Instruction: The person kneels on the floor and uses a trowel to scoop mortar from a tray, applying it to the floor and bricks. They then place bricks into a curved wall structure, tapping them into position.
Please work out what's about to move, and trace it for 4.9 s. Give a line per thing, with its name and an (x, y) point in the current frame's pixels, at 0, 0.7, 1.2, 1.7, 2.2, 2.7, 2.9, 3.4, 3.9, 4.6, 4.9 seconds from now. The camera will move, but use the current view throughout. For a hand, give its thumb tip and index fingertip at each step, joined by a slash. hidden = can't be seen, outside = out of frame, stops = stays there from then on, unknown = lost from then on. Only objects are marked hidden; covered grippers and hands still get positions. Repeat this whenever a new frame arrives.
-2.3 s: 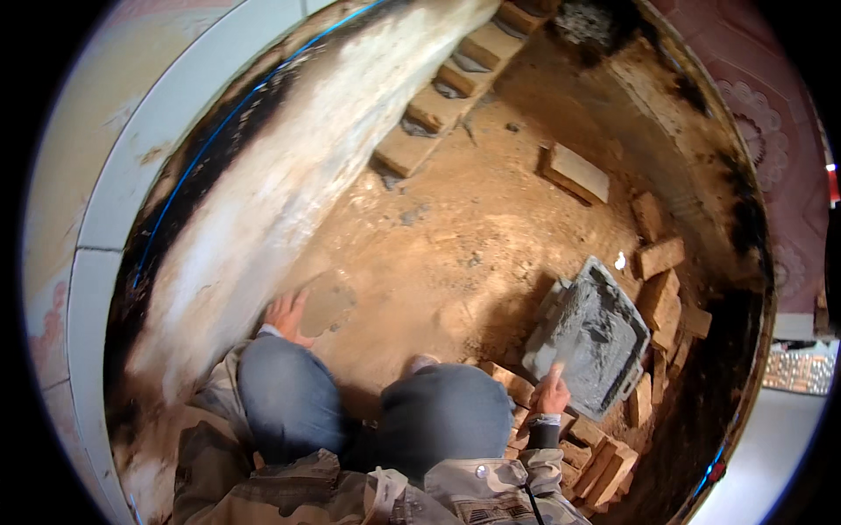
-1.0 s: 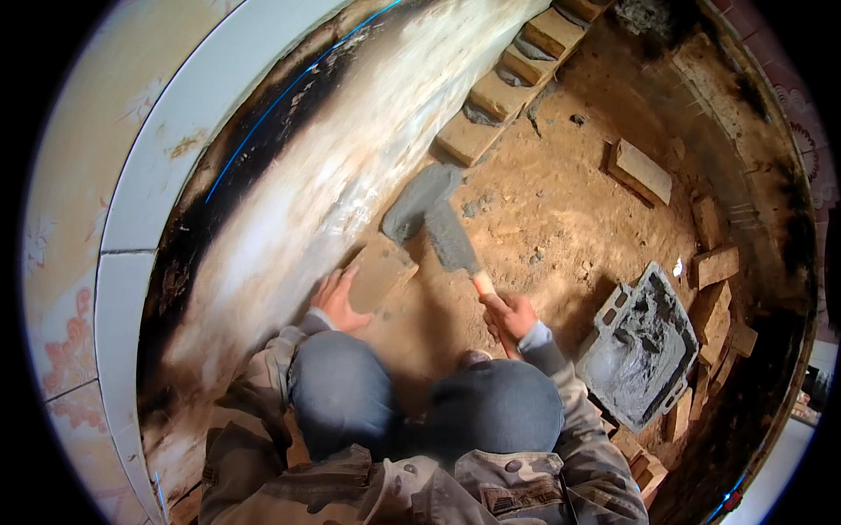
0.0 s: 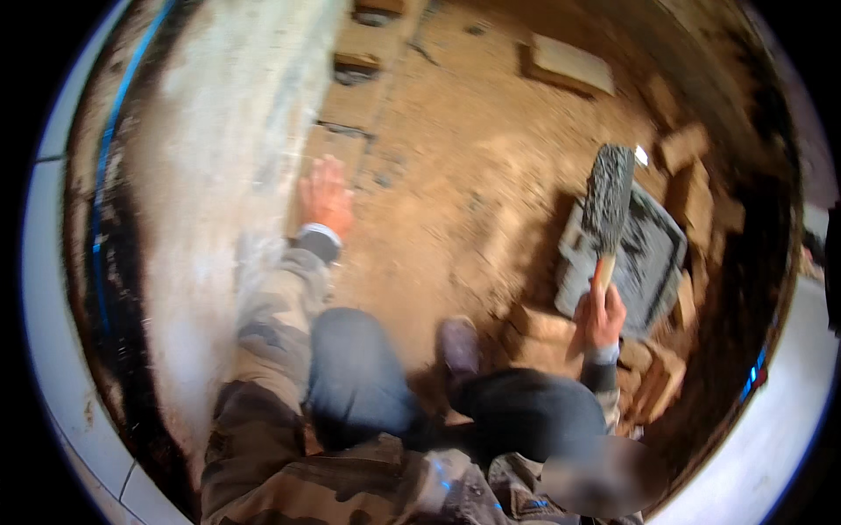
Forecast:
wooden-handled trowel: (606, 243) (580, 291) (593, 295) (531, 199) (347, 201) (354, 143) (356, 215) (343, 216) (481, 246) (597, 258) (635, 279)
tan clay brick: (331, 177) (331, 217) stops
tan clay brick: (543, 324) (543, 324) (552, 322) (417, 312) (286, 359) (273, 337) (283, 322) (280, 309) (334, 128) (353, 110) (330, 127)
left hand: (343, 195)/(336, 162) (528, 343)/(536, 303) (539, 336)/(535, 306) (405, 355)/(373, 322) (247, 393)/(277, 357) (231, 363)/(263, 324) (229, 350)/(263, 310) (247, 343)/(270, 288) (344, 149)/(309, 121) (347, 143)/(342, 108) (343, 136)/(335, 103)
right hand: (599, 284)/(588, 286) (576, 319)/(580, 328) (592, 324)/(580, 331) (537, 243)/(529, 254) (365, 251)/(368, 246) (373, 181)/(372, 193) (374, 246)/(374, 258) (357, 222)/(362, 256) (483, 267)/(472, 292) (578, 296)/(569, 305) (631, 312)/(634, 325)

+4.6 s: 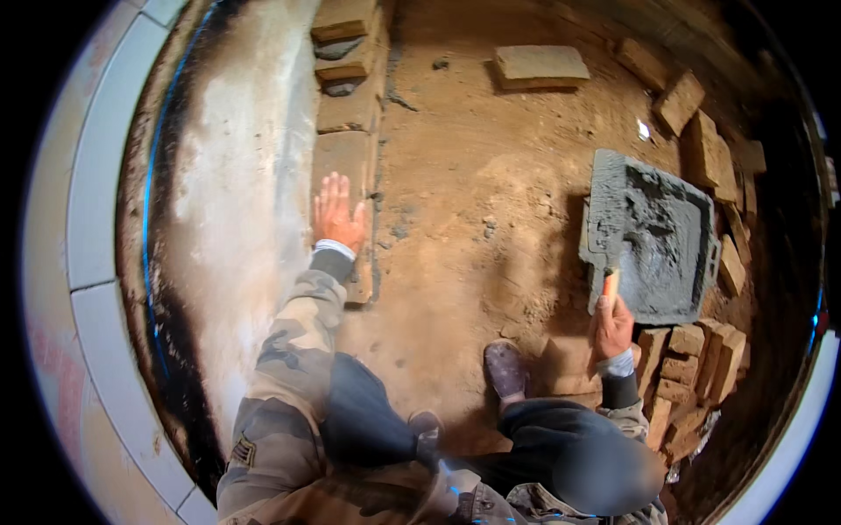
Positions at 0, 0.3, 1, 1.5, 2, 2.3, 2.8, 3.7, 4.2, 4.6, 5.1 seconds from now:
wooden-handled trowel: (610, 249) (662, 256) (654, 259) (613, 254) (610, 240) (464, 186) (336, 238) (379, 188) (476, 254) (469, 266) (394, 243)
tan clay brick: (342, 180) (328, 209) stops
tan clay brick: (573, 357) (573, 357) (573, 357) (606, 364) (504, 400) (351, 404) (307, 406) (317, 361) (324, 158) (325, 135) (329, 122)
left hand: (350, 207)/(335, 179) (345, 202)/(328, 175) (577, 376)/(585, 337) (568, 364)/(576, 332) (481, 387)/(460, 361) (327, 439)/(337, 396) (301, 436)/(318, 394) (305, 387)/(325, 343) (343, 181)/(297, 166) (339, 153)/(322, 127) (334, 137)/(319, 113)
right hand: (600, 294)/(594, 304) (666, 292)/(673, 304) (655, 288)/(660, 299) (617, 275)/(611, 297) (617, 277)/(606, 295) (477, 218)/(475, 236) (350, 233)/(349, 268) (410, 200)/(433, 202) (500, 290)/(499, 301) (490, 299)/(496, 313) (393, 276)/(398, 284)

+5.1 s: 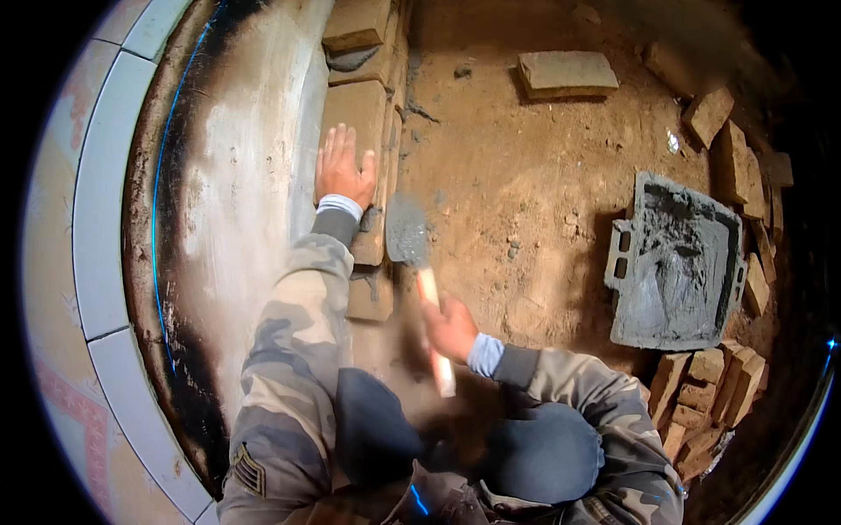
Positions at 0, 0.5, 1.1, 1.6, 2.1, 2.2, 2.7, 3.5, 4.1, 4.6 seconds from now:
wooden-handled trowel: (420, 265) (410, 89) (687, 283) (647, 299) (646, 299) (651, 301) (617, 199) (362, 176) (390, 159) (523, 175)
tan clay brick: (566, 75) (566, 75) (566, 75) (566, 75) (568, 73) (572, 74) (467, 210) hidden hidden (337, 105)
left hand: (361, 150)/(345, 125) (356, 159)/(348, 135) (355, 158)/(348, 133) (406, 124)/(391, 101) (543, 94)/(551, 53) (550, 100)/(552, 59) (430, 250)/(451, 221) unknown
right hand: (419, 299)/(423, 307) (404, 108)/(404, 121) (686, 316)/(682, 332) (645, 328)/(651, 339) (655, 322)/(644, 339) (659, 325)/(647, 341) (622, 234)/(616, 256) (380, 185)/(394, 224) (413, 177)/(440, 196) (551, 211)/(550, 233)

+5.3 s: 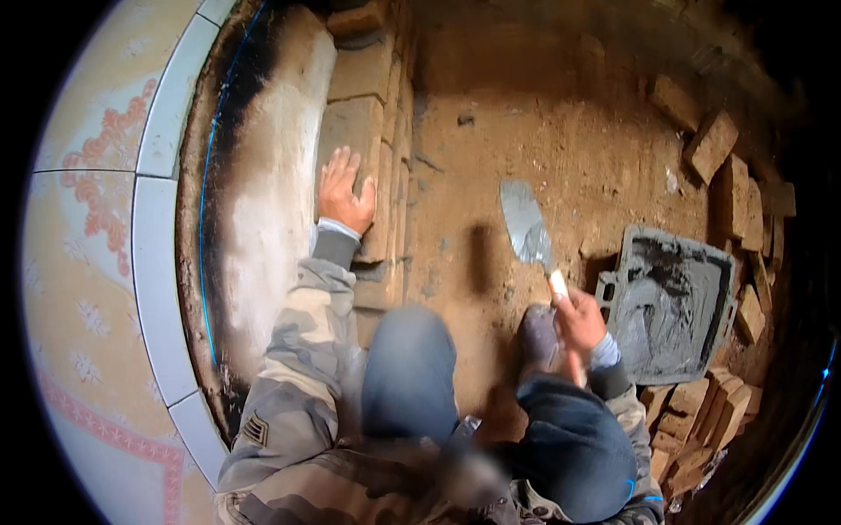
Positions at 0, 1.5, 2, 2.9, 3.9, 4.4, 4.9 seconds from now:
wooden-handled trowel: (545, 262) (622, 339) (635, 321) (682, 369) (653, 181) (347, 92) (354, 99)
tan clay brick: hidden hidden hidden (602, 413) (470, 273) hidden hidden
left hand: (364, 182)/(356, 156) (351, 160)/(341, 140) (356, 154)/(348, 136) (572, 431)/(588, 406) (409, 322)/(449, 256) unknown
right hand: (557, 293)/(557, 309) (620, 361)/(624, 371) (636, 346)/(627, 364) (671, 402)/(655, 404) (672, 235)/(662, 258) (361, 94)/(356, 123) (374, 105)/(386, 136)

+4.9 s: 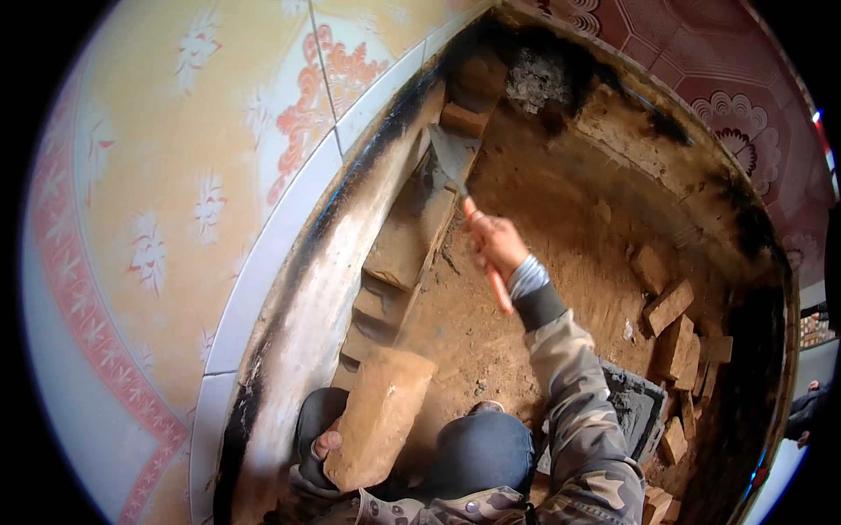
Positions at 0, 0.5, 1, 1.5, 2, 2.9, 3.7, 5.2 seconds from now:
wooden-handled trowel: (463, 193) (456, 238) (465, 190) (537, 322) (517, 319) (478, 200) (592, 379) (571, 461)
tan clay brick: hidden hidden hidden (454, 178) (454, 162) (458, 152) (450, 162) (450, 162)
right hand: (477, 208)/(469, 234) (480, 265)/(477, 277) (465, 191)/(456, 212) (536, 349)/(530, 363) (515, 346)/(510, 360) (469, 208)/(463, 215) (593, 412)/(586, 418) (568, 484)/(556, 495)

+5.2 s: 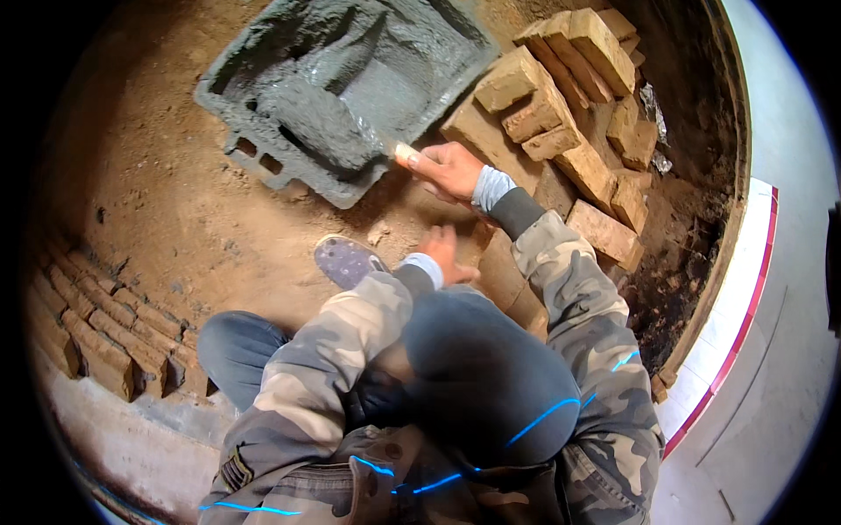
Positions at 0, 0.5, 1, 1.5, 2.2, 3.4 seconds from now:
wooden-handled trowel: (368, 142) (408, 103) outside (75, 118) hidden (44, 304)
tan clay brick: hidden (468, 233) (401, 182) hidden outside hidden
left hand: (466, 269)/(444, 224) (473, 272)/(454, 243) (382, 233)/(374, 176) unknown
right hand: (409, 159)/(423, 181) (455, 140)/(455, 165) (429, 11)/(439, 43) (100, 81)/(130, 73) unknown

